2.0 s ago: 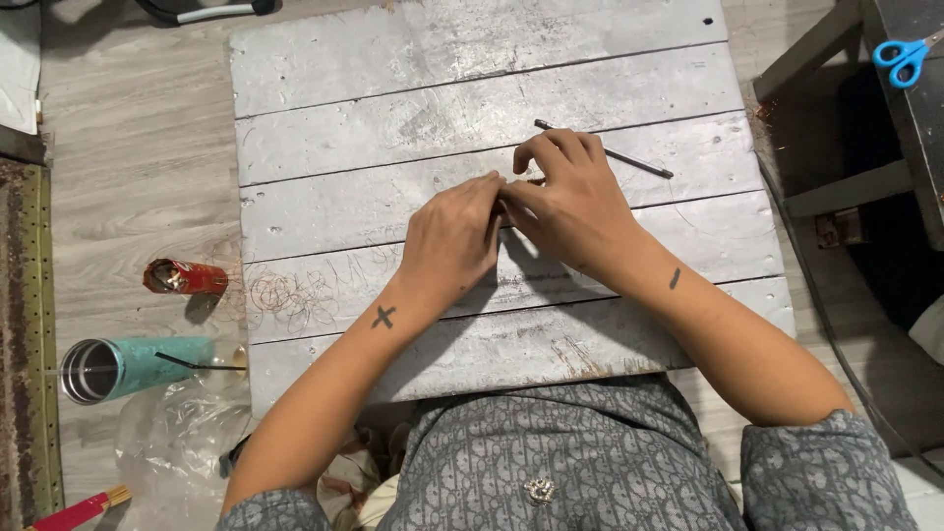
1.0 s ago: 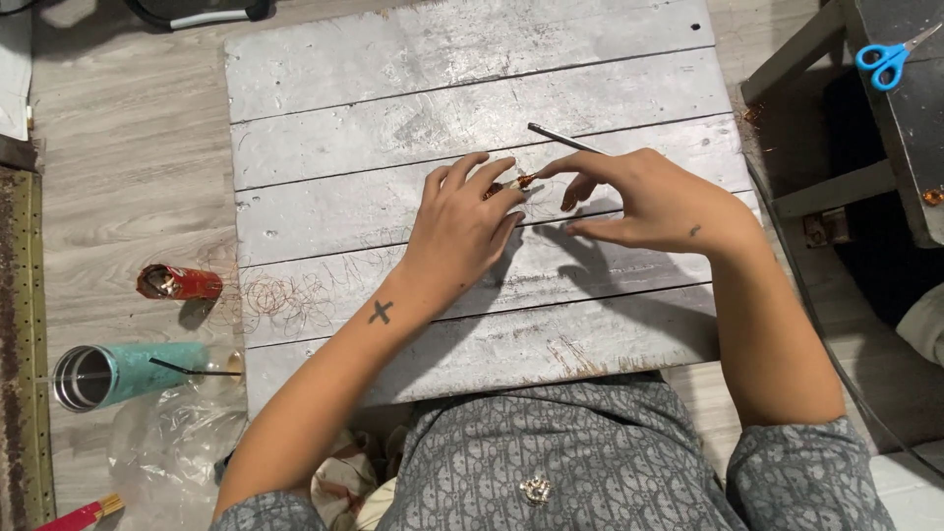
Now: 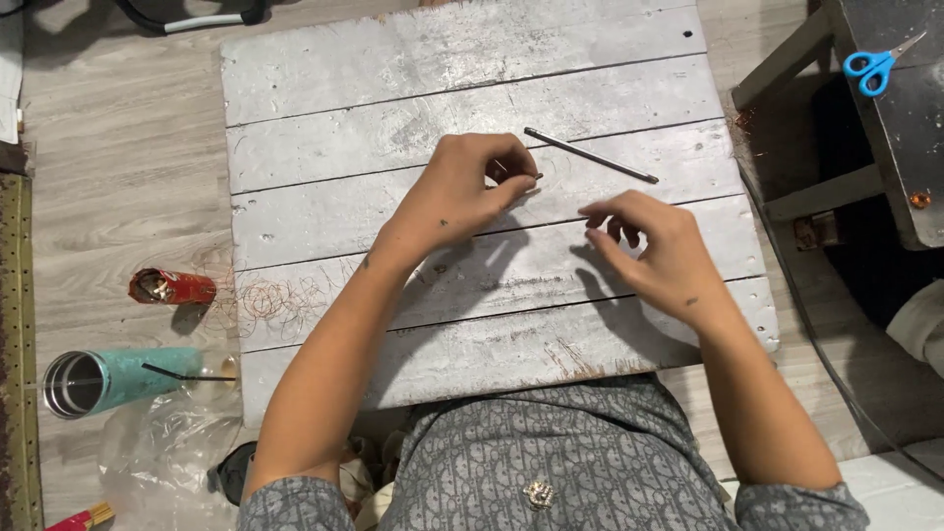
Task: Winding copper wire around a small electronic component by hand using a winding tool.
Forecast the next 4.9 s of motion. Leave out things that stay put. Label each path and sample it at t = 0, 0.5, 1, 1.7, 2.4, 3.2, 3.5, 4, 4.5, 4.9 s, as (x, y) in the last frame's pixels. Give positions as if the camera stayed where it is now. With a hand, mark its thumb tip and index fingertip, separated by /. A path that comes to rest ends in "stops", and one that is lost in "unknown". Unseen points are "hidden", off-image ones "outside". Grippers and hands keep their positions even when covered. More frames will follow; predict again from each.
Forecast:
copper-wound motor armature: (497, 196) (494, 199) (494, 199) (494, 199) (507, 201) (504, 195) (505, 194) (517, 188) (516, 186) (503, 196)
left hand: (527, 184)/(531, 176) (510, 167)/(505, 166) (505, 144)/(504, 124) (539, 181)/(557, 159) (526, 201)/(524, 188) (524, 197)/(518, 198) (524, 199)/(518, 196) (522, 202)/(520, 198) (522, 202)/(520, 203) (548, 195)/(537, 200)
right hand: (593, 234)/(583, 212) (566, 264)/(552, 260) (556, 272)/(549, 258) (535, 208)/(534, 187) (564, 185)/(542, 179) (569, 178)/(567, 187) (573, 177)/(562, 180) (578, 151)/(577, 144) (571, 163)/(570, 146) (592, 148)/(592, 143)

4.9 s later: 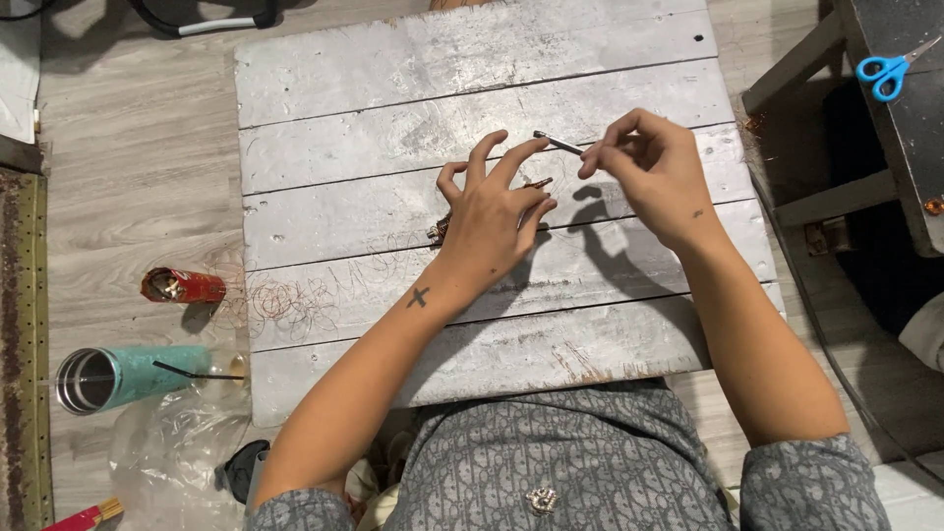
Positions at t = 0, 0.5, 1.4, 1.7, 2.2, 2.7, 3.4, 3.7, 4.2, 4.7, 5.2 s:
left hand: (553, 200)/(543, 205) (546, 213)/(541, 218) (543, 204)/(536, 214) (543, 200)/(538, 210) (534, 194)/(531, 204) (534, 194)/(526, 204) (533, 201)/(526, 195) (543, 192)/(539, 193) (541, 198)/(537, 190) (551, 192)/(539, 186) (541, 198)/(539, 192)
right hand: (598, 153)/(598, 149) (673, 123)/(673, 117) (722, 77)/(725, 133) (705, 89)/(686, 67) (705, 87)/(687, 93) (602, 171)/(582, 129) (571, 166)/(568, 162) (576, 167)/(569, 165) (570, 164)/(564, 160) (576, 169)/(564, 173) (651, 192)/(629, 167)

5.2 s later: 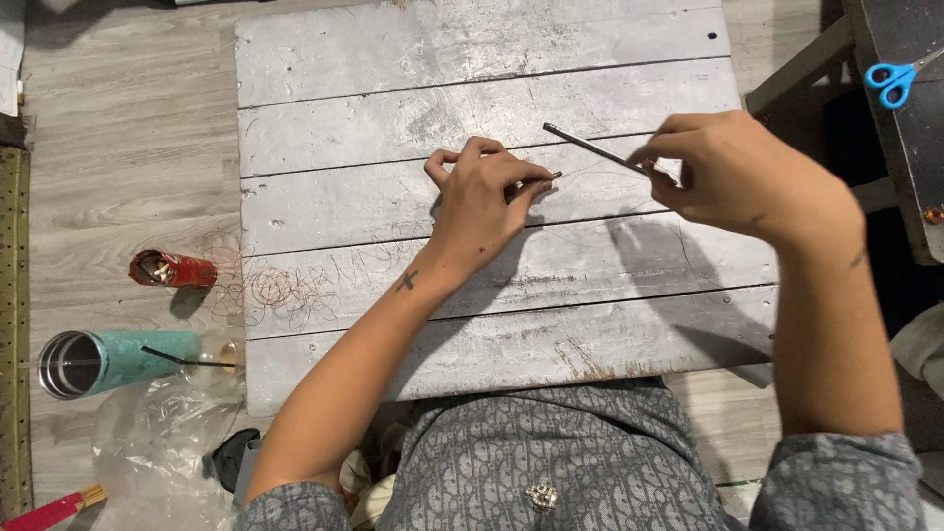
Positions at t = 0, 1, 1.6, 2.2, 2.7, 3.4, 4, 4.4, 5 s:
left hand: (550, 187)/(548, 181) (553, 186)/(541, 180) (557, 182)/(546, 180) (547, 189)/(538, 181) (552, 192)/(546, 181) (516, 201)/(538, 170) (540, 192)/(536, 195) (552, 207)/(538, 200) (533, 231)/(530, 159)
right hand: (662, 185)/(642, 159) (689, 43)/(682, 10) (631, 85)/(618, 31) (649, 79)/(614, 70) (676, 56)/(664, 84) (685, 62)/(656, 100) (682, 79)/(655, 96) (681, 84)/(657, 103) (682, 93)/(662, 109)

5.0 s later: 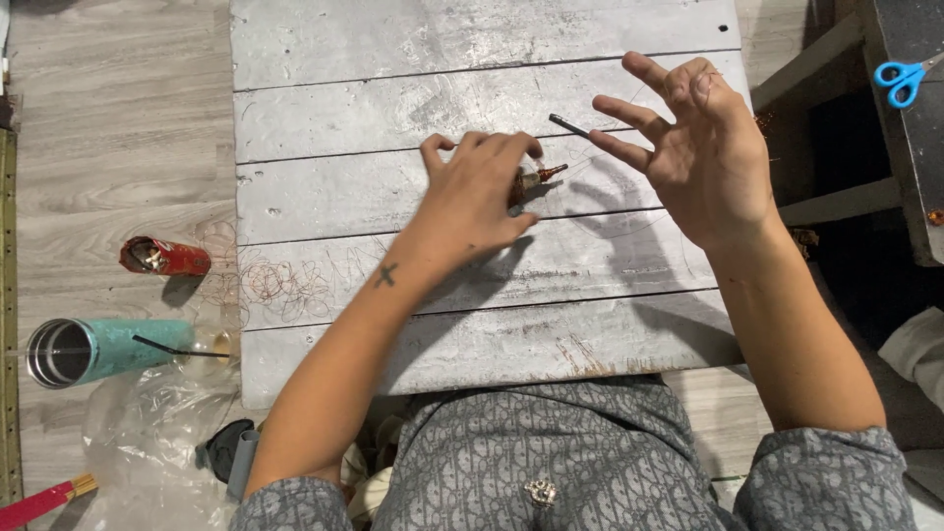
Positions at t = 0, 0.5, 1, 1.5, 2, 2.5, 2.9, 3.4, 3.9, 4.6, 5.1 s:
copper-wound motor armature: (519, 184) (511, 187) (515, 189) (516, 191) (518, 189) (511, 173) (518, 180) (527, 197) (520, 204) (510, 199) (508, 184)
left hand: (537, 227)/(536, 153) (523, 210)/(490, 178) (521, 201)/(491, 188) (524, 203)/(495, 179) (532, 196)/(505, 189) (520, 181)/(501, 178) (530, 183)/(526, 188) (543, 211)/(541, 213) (536, 219)/(539, 205) (531, 235)/(512, 196) (542, 206)/(531, 179)
right hand: (704, 89)/(680, 105) (696, 86)/(685, 92) (708, 78)/(691, 87) outside (677, 126)/(702, 22) (593, 214)/(555, 197) (580, 197)/(571, 194) (567, 192)/(552, 183) (588, 188)/(577, 181) (571, 204)/(564, 209) (567, 202)/(563, 201)

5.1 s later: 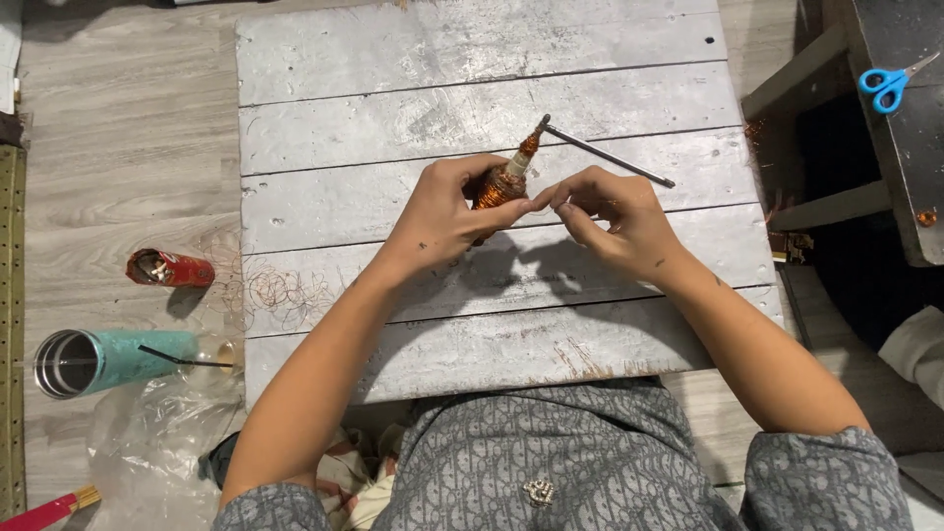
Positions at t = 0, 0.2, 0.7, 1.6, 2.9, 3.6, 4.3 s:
copper-wound motor armature: (500, 187) (494, 188) (493, 190) (501, 217) (392, 140) (194, 98) (389, 151)
left hand: (532, 209)/(523, 183) (528, 211)/(516, 187) (526, 214)/(511, 183) (528, 248)/(512, 212) (443, 164)/(420, 141) (252, 96)/(218, 86) (431, 176)/(396, 148)
right hand: (558, 204)/(553, 203) (578, 188)/(561, 196) (574, 199)/(570, 187) (567, 209)/(579, 207) (652, 148)/(633, 147) (923, 199)/(911, 145) (786, 251)/(767, 165)

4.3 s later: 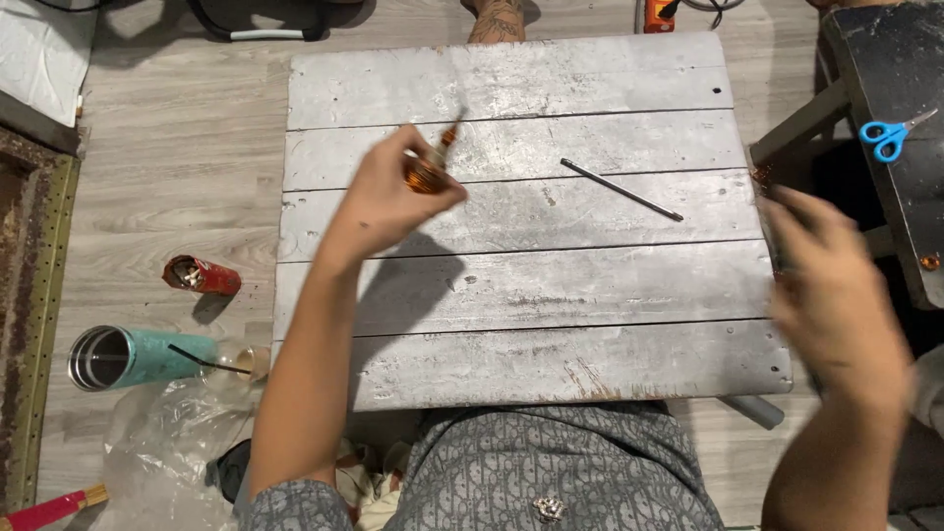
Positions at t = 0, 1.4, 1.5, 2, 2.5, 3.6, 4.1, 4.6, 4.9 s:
copper-wound motor armature: (428, 171) (536, 248) (543, 255) (528, 209) (545, 235) (531, 206) (532, 210) (541, 218) (548, 235)
thin loose copper wire: hidden (547, 267) (544, 262) (532, 240) hidden (348, 272) (333, 276) stops
left hand: (463, 196)/(434, 169) (514, 268)/(531, 221) (512, 277)/(536, 232) (508, 222)/(522, 188) (508, 234)/(545, 202) (494, 206)/(533, 149) (516, 216)/(530, 126) (503, 212)/(542, 129) (499, 234)/(552, 161)
right hand: (790, 284)/(771, 203) (579, 273)/(564, 271) (594, 253)/(573, 253) (554, 269)/(541, 267) (583, 211)/(547, 208) (560, 286)/(545, 291) (557, 280)/(541, 274) (580, 272)/(540, 251) (586, 233)/(564, 229)

